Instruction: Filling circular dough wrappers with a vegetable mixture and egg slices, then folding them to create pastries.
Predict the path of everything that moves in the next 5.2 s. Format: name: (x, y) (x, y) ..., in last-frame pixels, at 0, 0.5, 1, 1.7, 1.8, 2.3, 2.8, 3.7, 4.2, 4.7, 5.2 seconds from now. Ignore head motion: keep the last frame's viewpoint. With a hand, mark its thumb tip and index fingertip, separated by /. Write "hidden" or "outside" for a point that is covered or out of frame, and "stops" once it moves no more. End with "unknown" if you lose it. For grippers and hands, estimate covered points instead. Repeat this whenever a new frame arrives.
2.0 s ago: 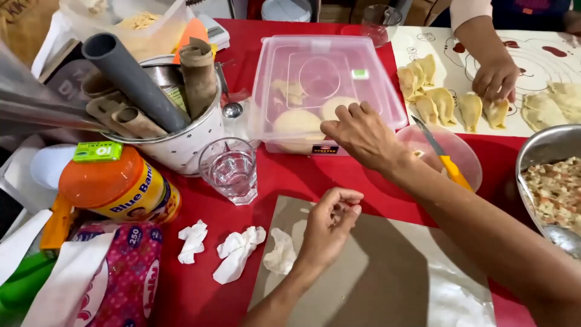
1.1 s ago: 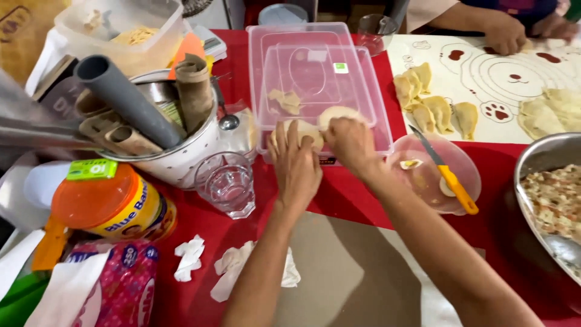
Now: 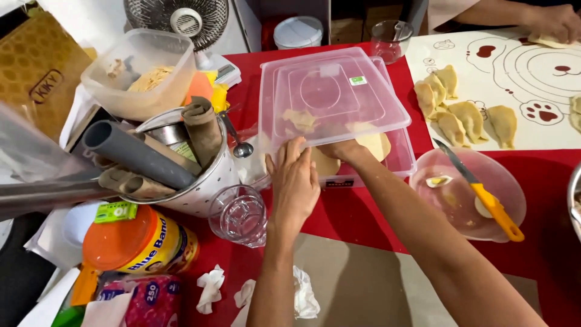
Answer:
translucent plastic container lid: (329, 98) (327, 97) (327, 97) (326, 97) (326, 98) (327, 103) (326, 105) (335, 132) stops
round dough wrapper: hidden hidden hidden (324, 154) (330, 154) (410, 303) outside outside outside outside outside
left hand: (312, 167)/(310, 150) (311, 169)/(309, 149) (309, 171)/(308, 148) (306, 165)/(307, 146) (309, 165)/(310, 149) (321, 173)/(313, 164) (302, 149)/(309, 146) (442, 315)/(437, 273) outside outside/(384, 318) (386, 323)/(379, 308)
right hand: (319, 147)/(322, 139) (316, 135)/(324, 136) (308, 143)/(309, 138) (327, 135)/(329, 125) (340, 134)/(337, 131) (418, 286)/(400, 273) outside outside outside/(418, 326) (429, 320)/(413, 304) outside

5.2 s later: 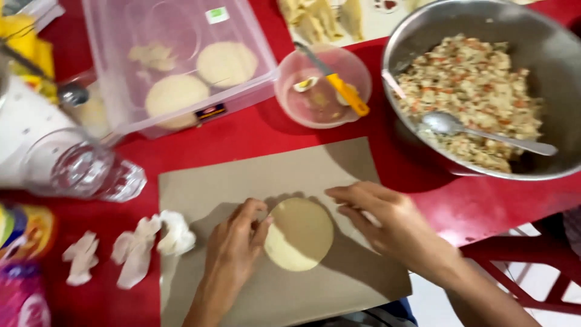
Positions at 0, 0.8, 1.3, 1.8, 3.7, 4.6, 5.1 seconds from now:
large metal spoon: (481, 134) (460, 130) (462, 126) (541, 44) (470, 147) (367, 200) (340, 221)
thin metal spoon: (399, 94) (416, 120) (416, 127) (443, 124) (421, 117) (401, 109) (427, 123)
left hand: (270, 222)/(263, 212) (408, 104)/(405, 100) (397, 111)/(388, 119) (403, 117)/(412, 123) (392, 98)/(394, 102) (281, 173)/(281, 162) (403, 99)/(416, 94)
right hand: (340, 210)/(328, 194) (492, 145)/(504, 143) (524, 129)/(522, 144) (542, 55)/(565, 42) (521, 150)/(493, 146) (418, 198)/(396, 191) (371, 220)/(356, 215)

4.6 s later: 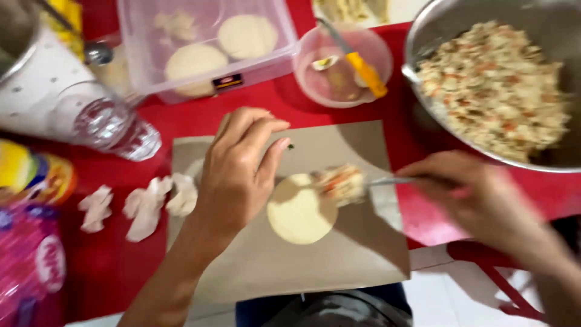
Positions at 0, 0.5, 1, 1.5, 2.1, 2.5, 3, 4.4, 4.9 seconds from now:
large metal spoon: (372, 183) (344, 199) (343, 195) (332, 203) (328, 204) (329, 200) (337, 212) (338, 216) (335, 208)
thin metal spoon: (416, 80) (444, 108) (389, 145) (278, 219) (278, 224) (275, 226) (269, 222) (247, 229) (247, 221)
left hand: (289, 138)/(290, 127) (421, 83)/(435, 78) (345, 150)/(342, 148) (264, 232)/(262, 232) (263, 244)/(263, 241) (262, 245)/(263, 244) (254, 241)/(259, 239) (225, 257)/(236, 256) (226, 254)/(234, 255)
right hand: (425, 184)/(404, 176) (374, 201)/(359, 194) (379, 198)/(362, 190) (372, 203)/(355, 200) (367, 204)/(351, 202) (382, 209)/(357, 208) (388, 229)/(374, 224) (384, 216)/(373, 210) (379, 211)/(365, 208)

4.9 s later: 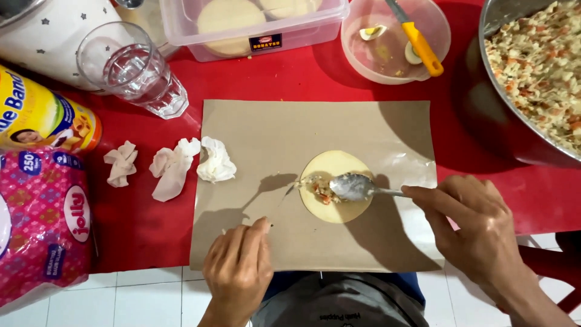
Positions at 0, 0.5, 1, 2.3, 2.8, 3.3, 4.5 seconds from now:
large metal spoon: (372, 190) (378, 189) (378, 185) hidden (533, 97) (388, 177) (444, 159)
thin metal spoon: (287, 193) (301, 219) (289, 209) hidden (289, 200) (328, 192) (318, 164)
left hand: (258, 224)/(266, 226) (274, 235)/(277, 237) (257, 224)/(267, 226) unknown
right hand: (421, 198)/(407, 193) (424, 195)/(415, 187) (426, 197)/(414, 186) (506, 46)/(507, 47) outside (423, 179)/(447, 203) (503, 185)/(494, 177)

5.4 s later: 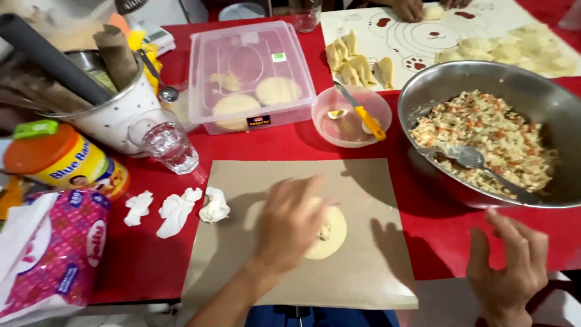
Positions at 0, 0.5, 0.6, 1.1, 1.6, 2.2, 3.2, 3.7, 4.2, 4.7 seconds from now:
yellow-handled knife: (360, 110) (360, 110) (360, 110) (360, 110) (358, 104) (361, 101) (343, 118) (354, 216) (356, 208) (347, 197)
boiled egg wedge: (337, 114) (337, 114) (337, 114) (337, 114) (341, 113) hidden (317, 135) (307, 207) (320, 202) (326, 194)
left hand: (334, 202)/(322, 177) (222, 239)/(216, 221) (218, 238)/(212, 221) (227, 226)/(223, 213) (337, 134)/(338, 118) (338, 127)/(342, 117) (323, 148)/(319, 137) (303, 209)/(310, 198) (323, 214)/(323, 194) (332, 207)/(329, 187)
right hand: (481, 222)/(490, 213) (468, 235)/(475, 217) (466, 236)/(469, 219) (428, 231)/(430, 213) (368, 124)/(366, 112) (365, 121)/(370, 92) (346, 144)/(353, 117) (365, 240)/(363, 210) (339, 230)/(346, 213) (331, 212)/(335, 201)

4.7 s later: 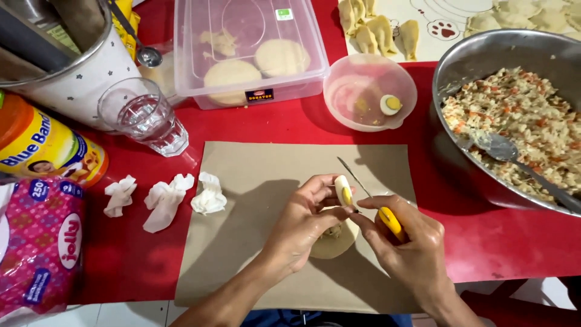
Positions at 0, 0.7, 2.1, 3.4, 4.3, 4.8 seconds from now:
yellow-handled knife: (377, 204) (571, 119) (580, 139) (348, 270) (339, 264) (338, 263)
boiled egg wedge: (344, 192) (412, 190) (311, 228) (317, 245) (315, 242) (313, 241)
left hand: (353, 209)/(349, 184) (405, 202)/(410, 181) (298, 244)/(308, 215) (318, 251)/(317, 224) (316, 247)/(317, 221) (313, 244)/(315, 220)
right hand: (353, 217)/(361, 206) (534, 145)/(551, 144) (532, 163)/(574, 161) (385, 308)/(366, 277) (395, 301)/(358, 270) (387, 294)/(354, 270)

